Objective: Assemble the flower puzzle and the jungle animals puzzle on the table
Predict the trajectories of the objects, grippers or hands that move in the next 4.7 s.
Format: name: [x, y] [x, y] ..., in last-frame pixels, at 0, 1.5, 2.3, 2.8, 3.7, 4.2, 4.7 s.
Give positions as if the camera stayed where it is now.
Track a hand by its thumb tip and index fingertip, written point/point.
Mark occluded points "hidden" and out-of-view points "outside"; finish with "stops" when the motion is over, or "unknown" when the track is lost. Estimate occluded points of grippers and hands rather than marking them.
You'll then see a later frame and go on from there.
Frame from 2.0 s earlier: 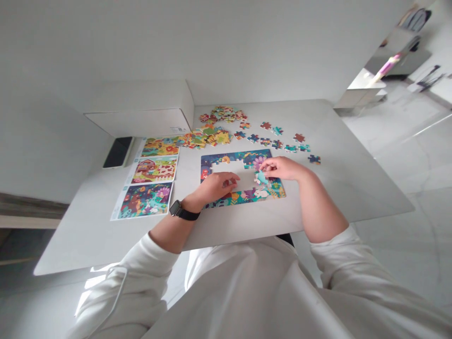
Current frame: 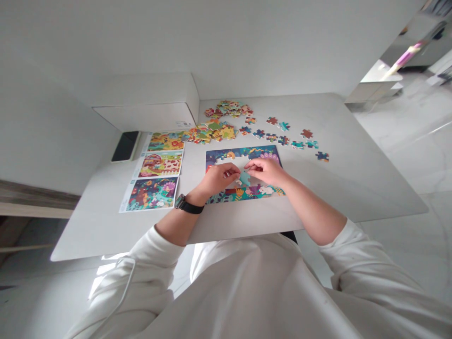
pale turquoise puzzle piece: [244, 178] [246, 175] [254, 176] [252, 175] stops
left hand: [239, 175]/[239, 175] [232, 177]/[241, 171] [238, 180]/[243, 173] [240, 182]/[246, 175] [223, 165]/[231, 164] [218, 163]/[229, 159] [225, 163]/[229, 160]
right hand: [246, 173]/[244, 170] [252, 178]/[247, 174] [259, 179]/[253, 174] [259, 179]/[252, 175] [256, 178]/[251, 175] [254, 175]/[249, 170] [270, 152]/[266, 148]

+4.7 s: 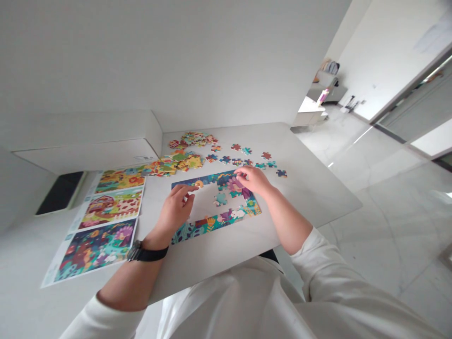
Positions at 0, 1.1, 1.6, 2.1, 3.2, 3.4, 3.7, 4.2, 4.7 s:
teal green patterned puzzle piece: [261, 166] [262, 167] [257, 169] [217, 194] [212, 196] [214, 200] [217, 206] stops
left hand: [193, 195]/[198, 191] [196, 196]/[202, 193] [197, 196]/[203, 192] [204, 194]/[207, 192] [209, 201]/[207, 201] [212, 205]/[209, 205] [213, 209]/[210, 210] [215, 213]/[216, 205] [214, 213]/[217, 208]
right hand: [238, 177]/[233, 174] [262, 171]/[262, 166] [254, 167]/[259, 166] [214, 185]/[215, 184] [214, 194]/[215, 190] [216, 199]/[217, 195] [219, 206]/[221, 202] [222, 206]/[222, 205] [226, 203]/[221, 198]

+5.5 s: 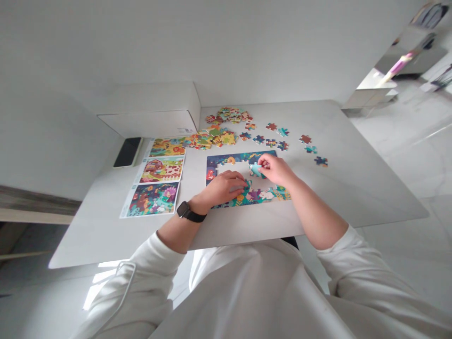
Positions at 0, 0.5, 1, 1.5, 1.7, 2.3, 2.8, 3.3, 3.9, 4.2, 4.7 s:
pale turquoise puzzle piece: [256, 169] [256, 172] [258, 182] [258, 183] [258, 184] [258, 184] [257, 185] [259, 182] [257, 182] stops
left hand: [244, 190]/[248, 188] [246, 197]/[249, 195] [247, 197]/[250, 194] [248, 197]/[250, 195] [247, 197]/[250, 195] [250, 198]/[253, 196] [251, 198]/[254, 196] [251, 203]/[257, 194] [250, 196]/[256, 194] [243, 189]/[245, 186] [244, 204]/[252, 195]
right hand: [259, 170]/[258, 166] [259, 171]/[258, 169] [261, 181]/[259, 179] [262, 182]/[259, 180] [261, 184]/[260, 180] [261, 184]/[260, 181] [262, 186]/[259, 182] [264, 188]/[264, 183] [262, 193]/[261, 187] [271, 172]/[270, 167] [280, 203]/[272, 188]

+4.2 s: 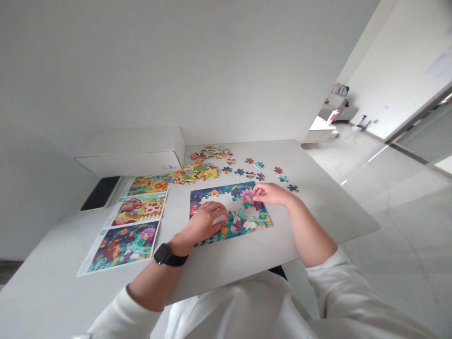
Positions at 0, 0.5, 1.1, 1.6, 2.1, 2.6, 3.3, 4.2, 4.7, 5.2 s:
bright turquoise puzzle piece: [259, 165] [259, 165] [259, 165] [259, 165] [258, 165] [252, 161] [240, 192] [243, 199] [250, 204] [250, 206]
left hand: [228, 222]/[230, 219] [230, 237]/[237, 227] [226, 231]/[234, 223] [225, 218]/[229, 213] [222, 215]/[226, 208] [224, 215]/[229, 209] [237, 195]/[233, 192] [237, 201]/[234, 206] [239, 213]/[240, 204] [241, 218]/[243, 208]
right hand: [252, 202]/[251, 198] [264, 231]/[255, 218] [259, 226]/[251, 211] [268, 176]/[264, 173] [259, 170]/[261, 167] [253, 163]/[254, 160] [243, 194]/[245, 190] [242, 197]/[242, 193] [246, 202]/[247, 197] [246, 205]/[250, 202]

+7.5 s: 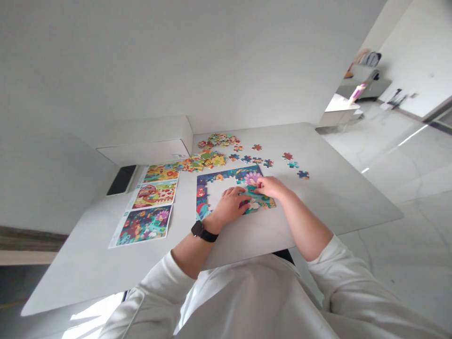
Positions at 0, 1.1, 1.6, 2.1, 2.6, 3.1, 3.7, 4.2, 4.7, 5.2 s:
dark blue and orange puzzle piece: [234, 156] [234, 156] [234, 156] [234, 156] [234, 156] [234, 156] [234, 156] [234, 157] [235, 156] [226, 185]
left hand: [249, 205]/[252, 199] [195, 193]/[200, 184] [199, 192]/[205, 187] [197, 186]/[204, 185] [200, 189]/[202, 194] [200, 184]/[197, 195] [201, 187]/[203, 180] [205, 189]/[208, 183] [206, 189]/[209, 183] [214, 187]/[215, 183]
right hand: [255, 192]/[258, 190] [255, 189]/[258, 192] [261, 189]/[264, 191] [255, 185]/[258, 189] [241, 193]/[240, 195] [243, 191]/[241, 193] [247, 162]/[246, 160] [240, 160]/[235, 154] [239, 158]/[238, 157] [231, 183]/[235, 181]

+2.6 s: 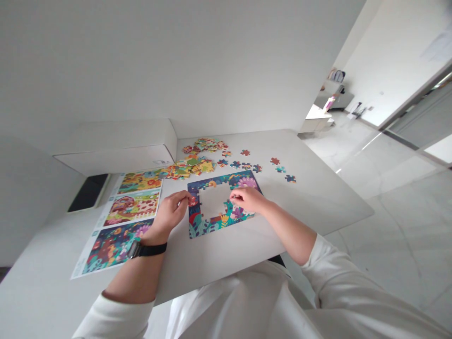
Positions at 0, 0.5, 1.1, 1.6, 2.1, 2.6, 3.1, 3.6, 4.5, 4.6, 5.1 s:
dark blue and orange puzzle piece: [222, 163] [222, 163] [222, 163] [223, 162] [224, 162] [218, 193] [215, 203] [214, 204] [220, 209] stops
left hand: [188, 198]/[191, 204] [188, 193]/[185, 205] [189, 196]/[191, 188] [193, 198]/[196, 191] [194, 198]/[197, 191] [204, 196]/[204, 191] [214, 204]/[210, 203] [213, 205]/[211, 207] [207, 203]/[208, 205] stops
right hand: [232, 200]/[231, 202] [234, 198]/[232, 200] [237, 167]/[235, 166] [229, 166]/[224, 159] [228, 164]/[227, 162] [222, 191]/[226, 188] [218, 200]/[221, 197] [218, 202]/[219, 198] [224, 207]/[222, 205] stops

